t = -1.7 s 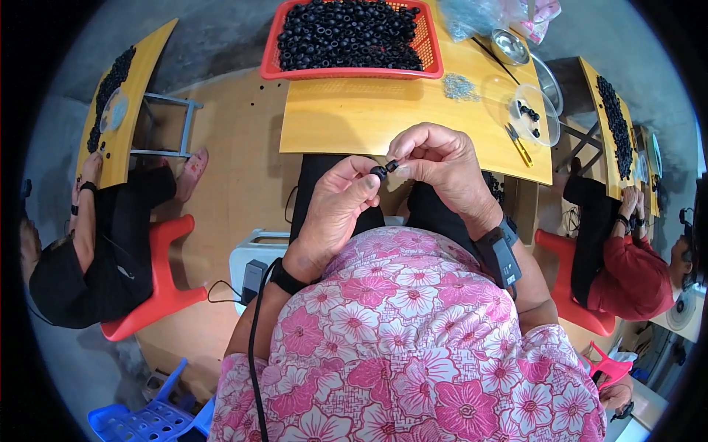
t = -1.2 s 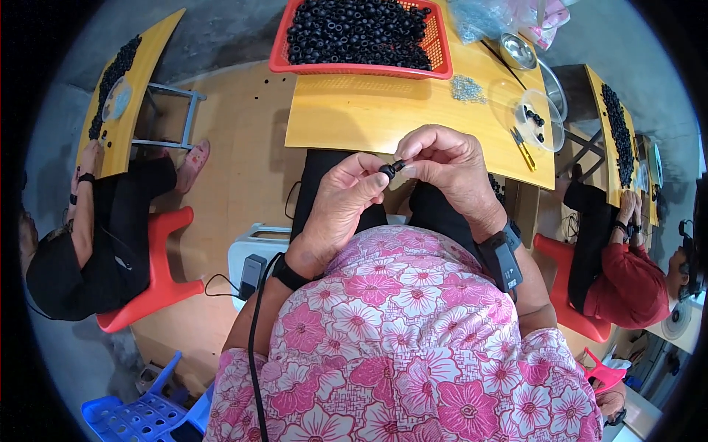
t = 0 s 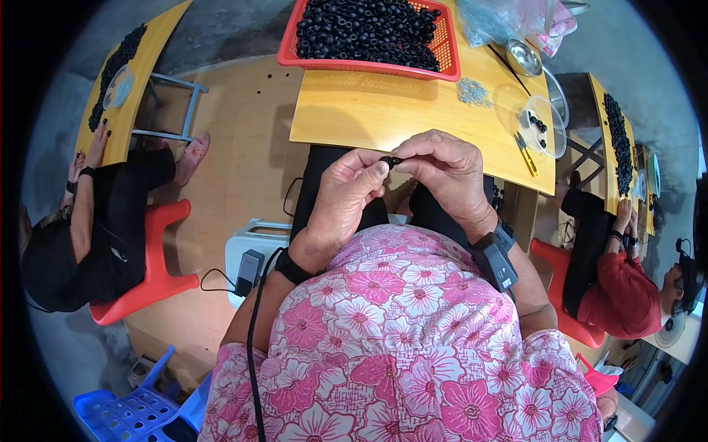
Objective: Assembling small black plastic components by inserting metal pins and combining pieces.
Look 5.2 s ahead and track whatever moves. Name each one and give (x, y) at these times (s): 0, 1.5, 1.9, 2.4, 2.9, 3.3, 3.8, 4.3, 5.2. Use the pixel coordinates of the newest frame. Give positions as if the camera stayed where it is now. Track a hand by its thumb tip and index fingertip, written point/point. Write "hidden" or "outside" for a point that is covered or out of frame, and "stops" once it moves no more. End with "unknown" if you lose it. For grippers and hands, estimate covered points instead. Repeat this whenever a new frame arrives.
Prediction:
right hand: (403, 168)/(399, 155) (394, 159)/(387, 149) (391, 161)/(385, 151) (391, 157)/(384, 151) (390, 158)/(373, 147) (394, 159)/(374, 145) (392, 159)/(374, 155) (393, 160)/(381, 161) (394, 166)/(378, 179)

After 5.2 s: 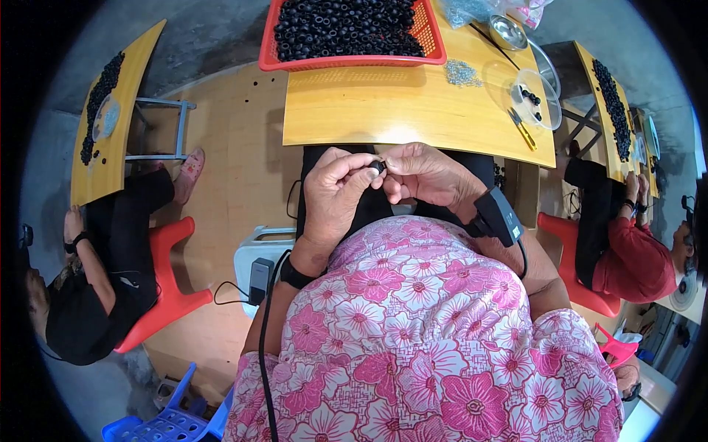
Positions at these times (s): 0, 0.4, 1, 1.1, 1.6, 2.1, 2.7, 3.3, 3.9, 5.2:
left hand: (373, 171)/(374, 159) (372, 171)/(372, 155) (388, 172)/(384, 149) (388, 171)/(384, 149) (385, 169)/(377, 141) (387, 168)/(379, 145) (374, 165)/(375, 154) (372, 167)/(370, 159) (374, 167)/(373, 161) (377, 172)/(376, 159)
right hand: (391, 158)/(376, 172) (388, 155)/(373, 166) (381, 174)/(370, 175) (380, 173)/(370, 174) (379, 164)/(363, 164) (382, 167)/(368, 167) (394, 147)/(373, 157) (388, 152)/(380, 154) (388, 153)/(383, 151) (393, 159)/(386, 154)

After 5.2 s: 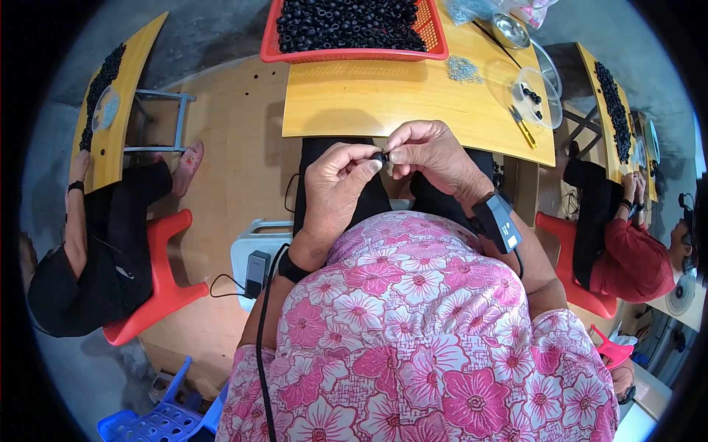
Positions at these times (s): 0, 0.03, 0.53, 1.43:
right hand: (392, 153)/(386, 148) (392, 151)/(386, 147) (384, 148)/(374, 143) (391, 151)/(369, 159)

